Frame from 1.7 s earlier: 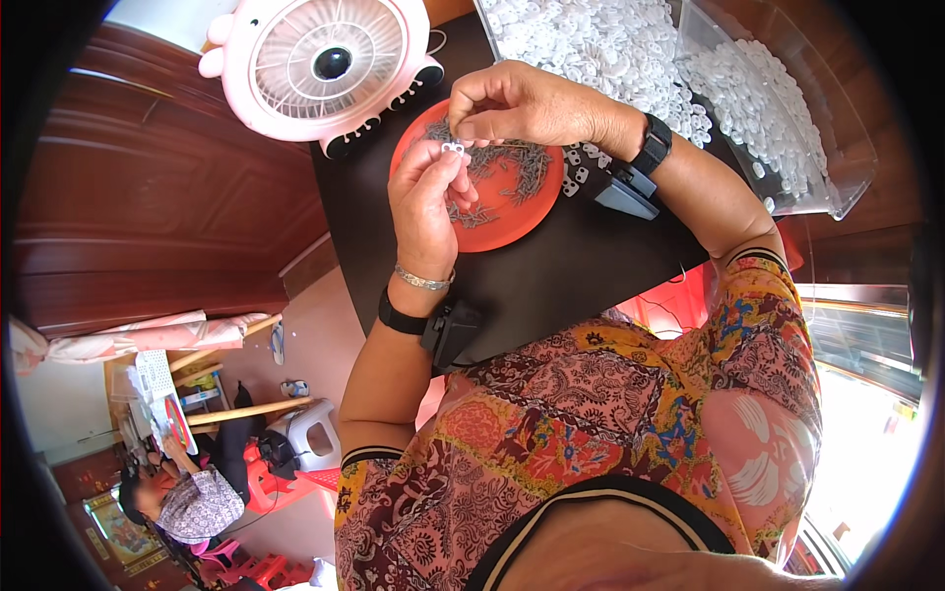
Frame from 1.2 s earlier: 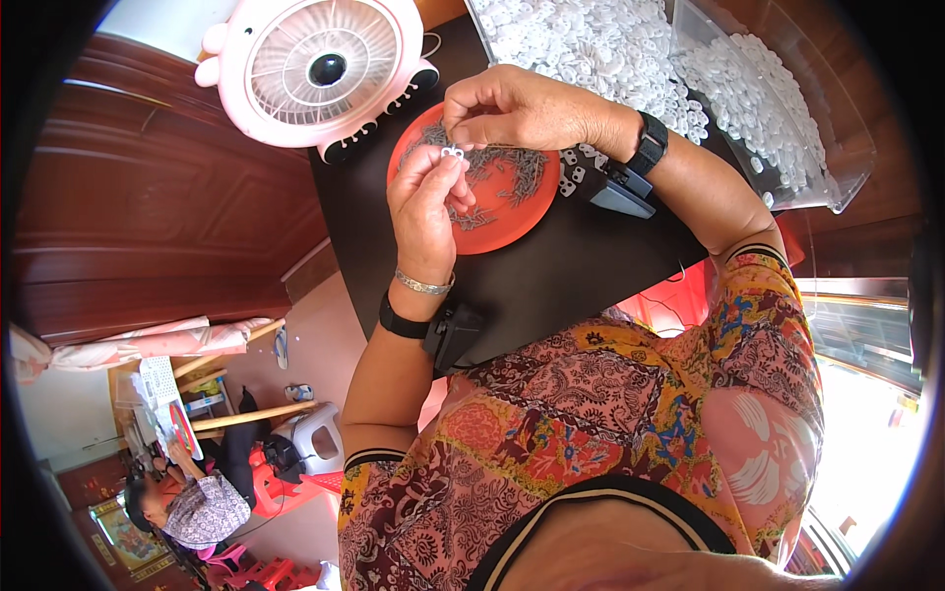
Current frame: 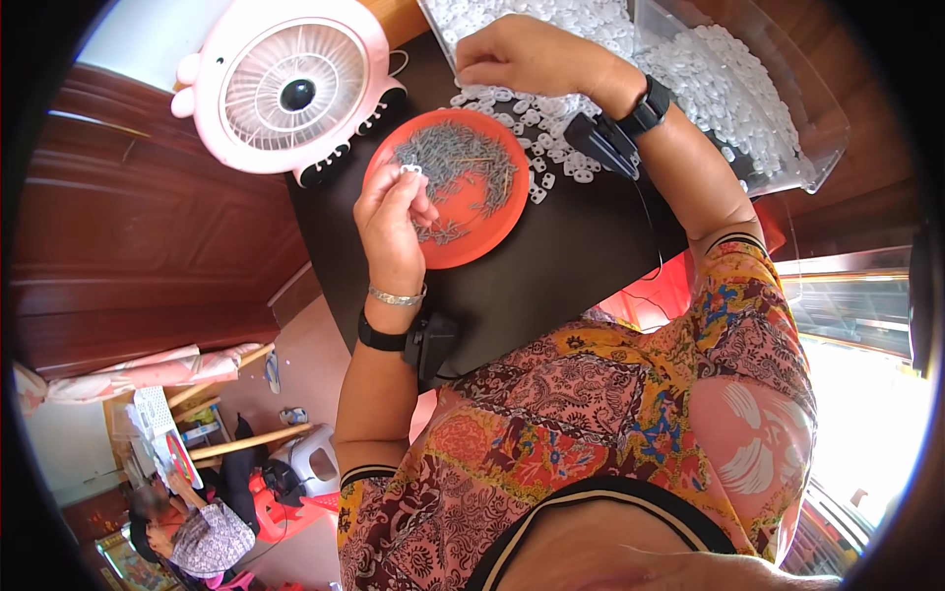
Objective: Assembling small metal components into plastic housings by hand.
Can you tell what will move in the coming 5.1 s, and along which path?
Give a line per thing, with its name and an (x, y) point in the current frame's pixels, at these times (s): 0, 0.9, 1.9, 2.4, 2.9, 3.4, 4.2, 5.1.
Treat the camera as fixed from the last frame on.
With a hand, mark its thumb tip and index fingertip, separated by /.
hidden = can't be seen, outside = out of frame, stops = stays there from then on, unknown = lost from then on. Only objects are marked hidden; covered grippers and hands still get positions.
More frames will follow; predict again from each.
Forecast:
white plastic housing: (412, 170) (414, 170) (397, 170) (400, 171) (373, 167) (372, 164) (372, 168) (383, 168)
white plastic cover piece: hidden (447, 118) (414, 151) (413, 149) (432, 196) (437, 199) (413, 171) (405, 156)
small metal pin: hidden hidden (395, 160) (398, 160) (369, 157) (370, 155) (368, 159) (380, 158)
left hand: (410, 173)/(422, 184) (409, 174)/(425, 183) (389, 176)/(409, 176) (394, 176)/(413, 179) (371, 171)/(383, 175) (370, 169)/(380, 171) (368, 172)/(381, 173) (376, 174)/(390, 174)
right hand: (466, 77)/(473, 74) (456, 119)/(446, 111) (421, 154)/(402, 148) (421, 158)/(416, 154) (431, 144)/(426, 145) (449, 195)/(435, 191) (429, 170)/(416, 160) (415, 155)/(400, 152)

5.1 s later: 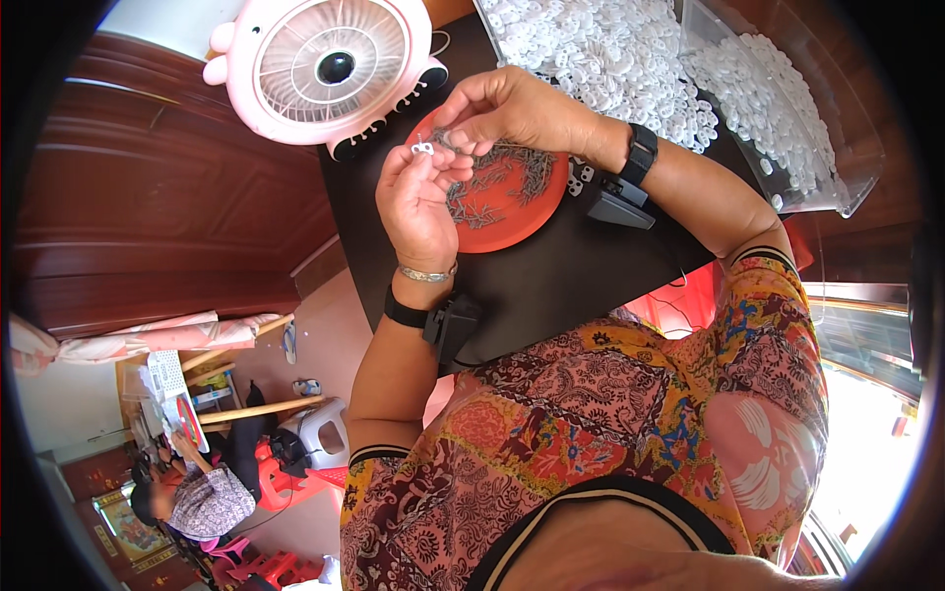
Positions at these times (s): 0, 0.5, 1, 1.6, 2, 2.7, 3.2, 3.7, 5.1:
white plastic housing: (422, 149) (446, 151) (450, 153) (451, 153) (448, 155) (444, 153) (448, 157) stops
white plastic cover piece: (446, 139) (449, 126) (451, 131) (451, 136) (447, 149) (447, 149) (449, 155) stops
small metal pin: (419, 139) (445, 141) (447, 144) hidden hidden hidden hidden hidden hidden
left hand: (414, 154)/(428, 156) (440, 154)/(449, 164) (447, 156)/(456, 166) (447, 157)/(456, 166) (448, 161)/(458, 167) (430, 152)/(456, 154) (426, 152)/(451, 156) (430, 155)/(454, 173) (428, 153)/(454, 163)
right hand: (456, 138)/(440, 134) (454, 117)/(447, 118) (457, 123)/(450, 125) (459, 130)/(451, 130) (458, 151)/(447, 146) (460, 176)/(439, 155) (457, 181)/(439, 153) (457, 181)/(450, 160) (459, 179)/(450, 157)

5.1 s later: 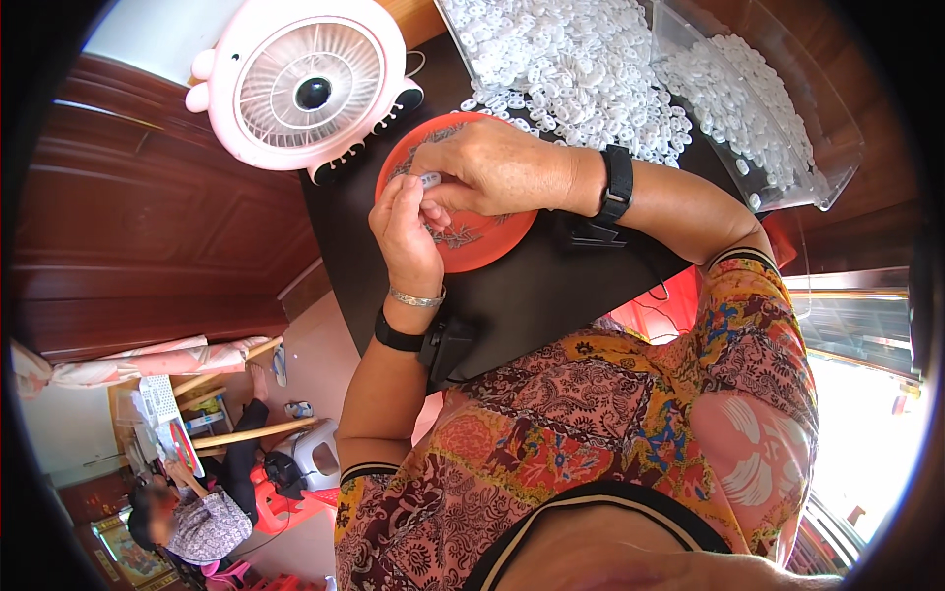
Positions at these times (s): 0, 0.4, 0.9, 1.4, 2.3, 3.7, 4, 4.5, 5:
left hand: (406, 175)/(432, 184) (405, 177)/(431, 187) (406, 174)/(432, 189) (404, 158)/(432, 173) (353, 179)/(379, 191) (371, 191)/(396, 202) (369, 193)/(396, 202) (374, 192)/(400, 201) (437, 191)/(447, 199)
right hand: (437, 200)/(428, 178) (435, 201)/(426, 181) (438, 193)/(429, 171) outside (462, 154)/(448, 145) (472, 180)/(463, 176) (459, 212)/(435, 202) (474, 170)/(471, 166) (458, 199)/(453, 188)

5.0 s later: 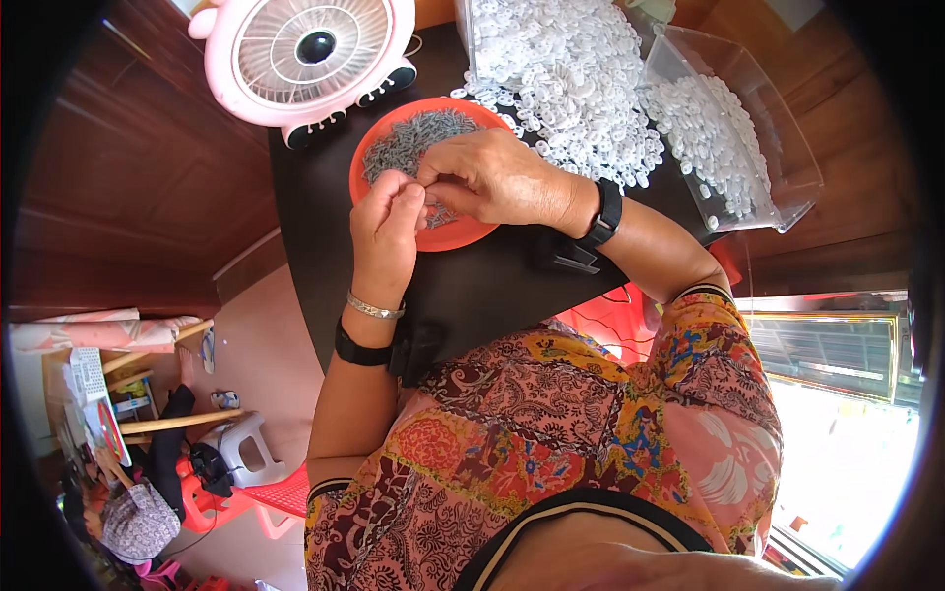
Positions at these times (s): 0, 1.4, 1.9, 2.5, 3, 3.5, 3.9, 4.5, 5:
white plastic housing: hidden hidden hidden (449, 149) (413, 179) (411, 189) (387, 182) (395, 181) (402, 183)
left hand: (416, 184)/(423, 194) (456, 213)/(452, 222) (395, 185)/(409, 200) (401, 188)/(426, 203) (407, 184)/(422, 200) (406, 188)/(424, 205) (377, 180)/(397, 193) (387, 181)/(409, 191) (396, 185)/(417, 195)
right hand: (437, 195)/(434, 183) (520, 128)/(519, 122) (516, 127)/(522, 120) (458, 143)/(452, 144) (433, 187)/(421, 172) (436, 191)/(419, 177) (458, 208)/(459, 203) (450, 185)/(450, 180) (432, 184)/(425, 182)

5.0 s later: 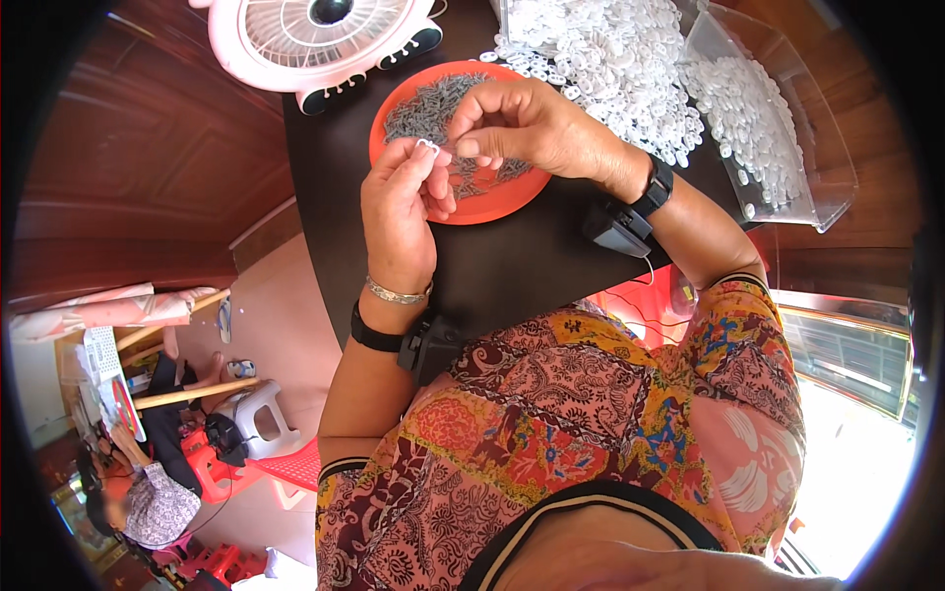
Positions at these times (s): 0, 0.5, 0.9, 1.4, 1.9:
white plastic housing: (428, 146) (441, 151) (447, 152) (452, 154) hidden
left hand: (421, 148)/(444, 160) (442, 153)/(458, 179) (445, 153)/(467, 172) (450, 155)/(469, 175) unknown

